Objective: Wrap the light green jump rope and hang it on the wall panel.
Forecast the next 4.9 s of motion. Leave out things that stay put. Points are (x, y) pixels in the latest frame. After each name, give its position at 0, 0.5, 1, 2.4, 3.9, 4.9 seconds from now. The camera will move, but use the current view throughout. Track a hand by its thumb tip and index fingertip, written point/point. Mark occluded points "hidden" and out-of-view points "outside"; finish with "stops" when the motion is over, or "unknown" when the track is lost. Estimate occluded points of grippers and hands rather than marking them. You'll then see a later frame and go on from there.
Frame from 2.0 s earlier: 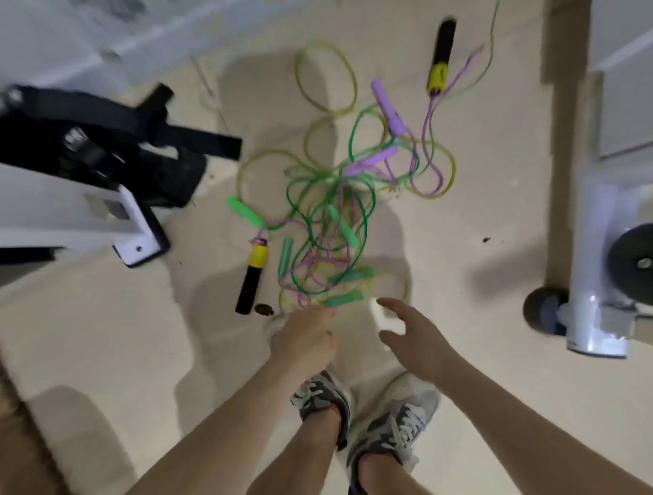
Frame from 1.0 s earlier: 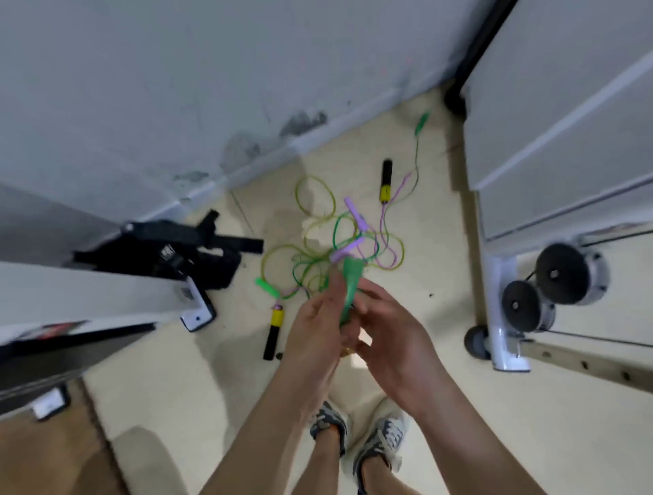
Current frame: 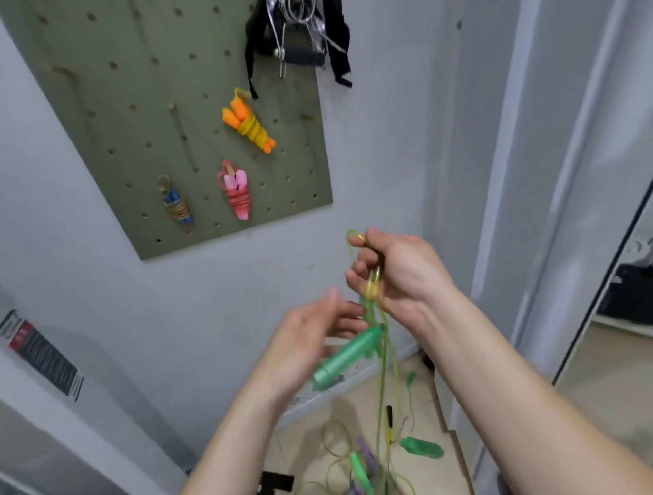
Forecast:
light green jump rope: (365, 337) (334, 333) (340, 313) (335, 335) (322, 288) (274, 338)
left hand: (343, 289)/(364, 318) (327, 301)/(325, 300) (293, 286)/(298, 301) (311, 339)/(312, 333) (213, 397)/(220, 366) (220, 267)/(237, 269)
right hand: (363, 227)/(351, 238) (349, 224)/(321, 249) (353, 279)/(353, 280) (352, 315)/(348, 301) (314, 284)/(313, 293) (301, 392)/(289, 425)

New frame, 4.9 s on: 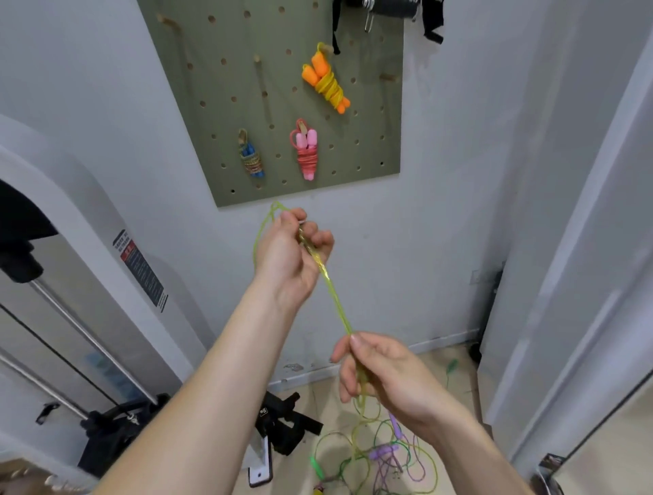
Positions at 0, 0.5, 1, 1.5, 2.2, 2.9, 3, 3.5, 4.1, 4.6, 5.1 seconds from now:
light green jump rope: (329, 284) (371, 369) (421, 350) (362, 352) (394, 340) (341, 301) (328, 306) (349, 389) (354, 367) (390, 386) (373, 366)
left hand: (288, 210)/(304, 213) (380, 335)/(393, 348) (387, 381)/(394, 393) (325, 214)/(335, 215) (383, 297)/(385, 302) (329, 245)/(334, 257) (308, 235)/(314, 247) (310, 324)/(302, 335) (367, 359)/(367, 358) (363, 351)/(366, 352) (351, 319)/(356, 340)
right hand: (349, 333)/(333, 359) (397, 268)/(377, 272) (437, 262)/(426, 272) (371, 322)/(356, 356) (388, 258)/(385, 264) (345, 430)/(337, 440) (352, 477)/(347, 489) (375, 354)/(370, 369) (357, 356)/(347, 371) (377, 378)/(366, 383) (362, 374)/(347, 361)

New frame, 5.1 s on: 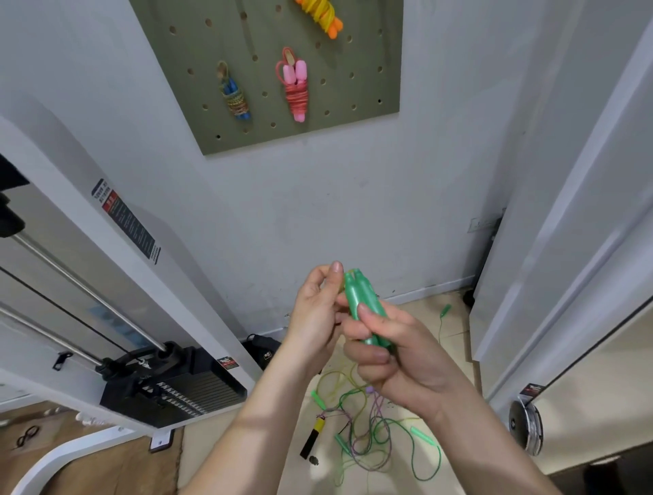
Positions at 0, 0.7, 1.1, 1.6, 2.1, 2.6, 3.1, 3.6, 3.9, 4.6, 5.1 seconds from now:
light green jump rope: (363, 306) (280, 347) (296, 348) (272, 348) (257, 331) (333, 307) (295, 341) (274, 289) (253, 454) (229, 343) (287, 315)
left hand: (342, 263)/(347, 283) (275, 291)/(281, 313) (248, 355)/(277, 337) (216, 351)/(242, 309) (292, 304)/(291, 315) (265, 328)/(289, 330) (292, 337)/(285, 324) (260, 330)/(286, 313) (240, 327)/(301, 300) (244, 331)/(224, 339) (258, 364)/(274, 340)
right hand: (351, 313)/(337, 303) (253, 365)/(246, 358) (292, 361)/(296, 362) (259, 375)/(256, 374) (217, 350)/(204, 350) (319, 322)/(323, 331) (256, 352)/(291, 349) (276, 321)/(296, 317) (273, 328)/(298, 320) (207, 371)/(248, 377) (270, 334)/(304, 345)

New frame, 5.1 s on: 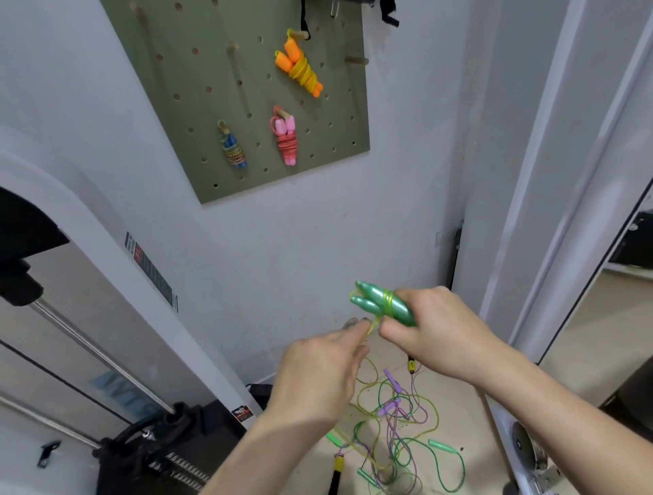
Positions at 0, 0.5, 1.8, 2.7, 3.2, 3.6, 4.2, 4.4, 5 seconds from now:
light green jump rope: (384, 304) (384, 346) (396, 324) (360, 409) (343, 364) (352, 341) (361, 351) (348, 377) (351, 347)
left hand: (366, 352)/(372, 330) (368, 343)/(357, 345) (397, 382)/(400, 352) (379, 387)/(363, 376) (352, 343)/(341, 346) (344, 361)/(359, 365) (339, 389)/(341, 384) (354, 363)/(352, 357) (367, 336)/(361, 332)
right hand: (380, 319)/(406, 324) (385, 368)/(417, 350) (432, 298)/(417, 326) (365, 338)/(398, 379) (363, 333)/(350, 340) (370, 324)/(364, 329) (360, 344)/(359, 335) (356, 347)/(352, 342) (367, 319)/(363, 316)

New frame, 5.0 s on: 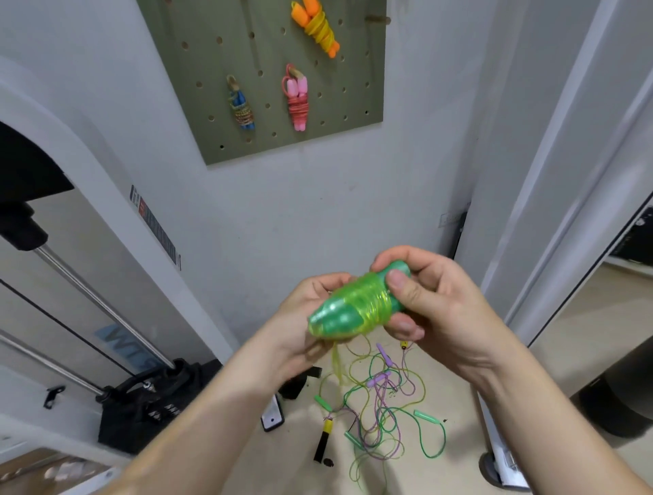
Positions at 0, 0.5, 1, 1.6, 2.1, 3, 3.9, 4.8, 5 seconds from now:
light green jump rope: (357, 304) (359, 299) (349, 342) (359, 355) (364, 305) (357, 334) (357, 299) (362, 285) (366, 293)
left hand: (372, 296)/(367, 292) (366, 353)/(352, 353) (365, 305)/(346, 311) (365, 288)/(390, 331) (384, 345)/(385, 340) (370, 303)/(352, 297) (367, 347)/(357, 354) (357, 316)/(370, 327) (358, 344)/(342, 360)
right hand: (377, 275)/(372, 273) (365, 288)/(373, 285) (363, 293)/(351, 281) (376, 307)/(376, 299) (380, 286)/(399, 284) (365, 291)/(362, 293) (378, 272)/(385, 270) (387, 267)/(390, 261) (383, 278)/(387, 274)

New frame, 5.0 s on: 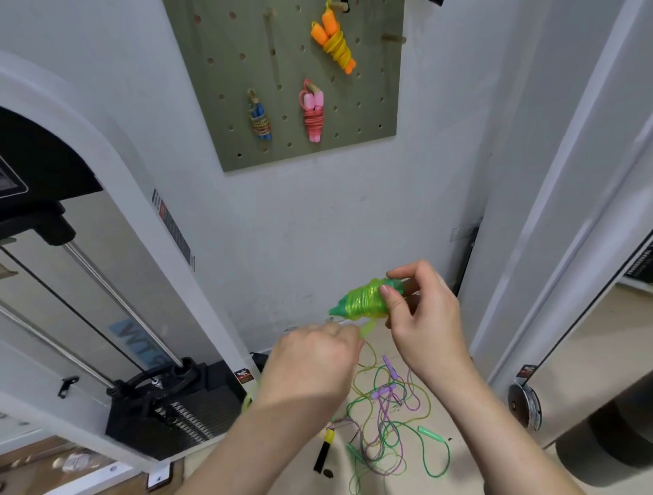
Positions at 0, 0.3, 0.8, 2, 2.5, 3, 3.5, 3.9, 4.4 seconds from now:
light green jump rope: (367, 300) (358, 328) (361, 337) (365, 329) (367, 322) (352, 329) (343, 317) (349, 302) (343, 304)
left hand: (357, 348)/(342, 363) (356, 314)/(354, 309) (371, 327)/(366, 316) (349, 319)/(357, 326) (332, 320)/(331, 308) (339, 309)/(335, 308) (313, 286)/(311, 261) (337, 292)/(345, 270) (323, 286)/(331, 269)
right hand: (385, 286)/(388, 282) (373, 296)/(371, 292) (364, 331)/(356, 270) (337, 334)/(326, 310) (349, 297)/(337, 307) (331, 303)/(324, 316) (314, 308)/(320, 307) (330, 301)/(340, 300) (323, 305)/(331, 303)

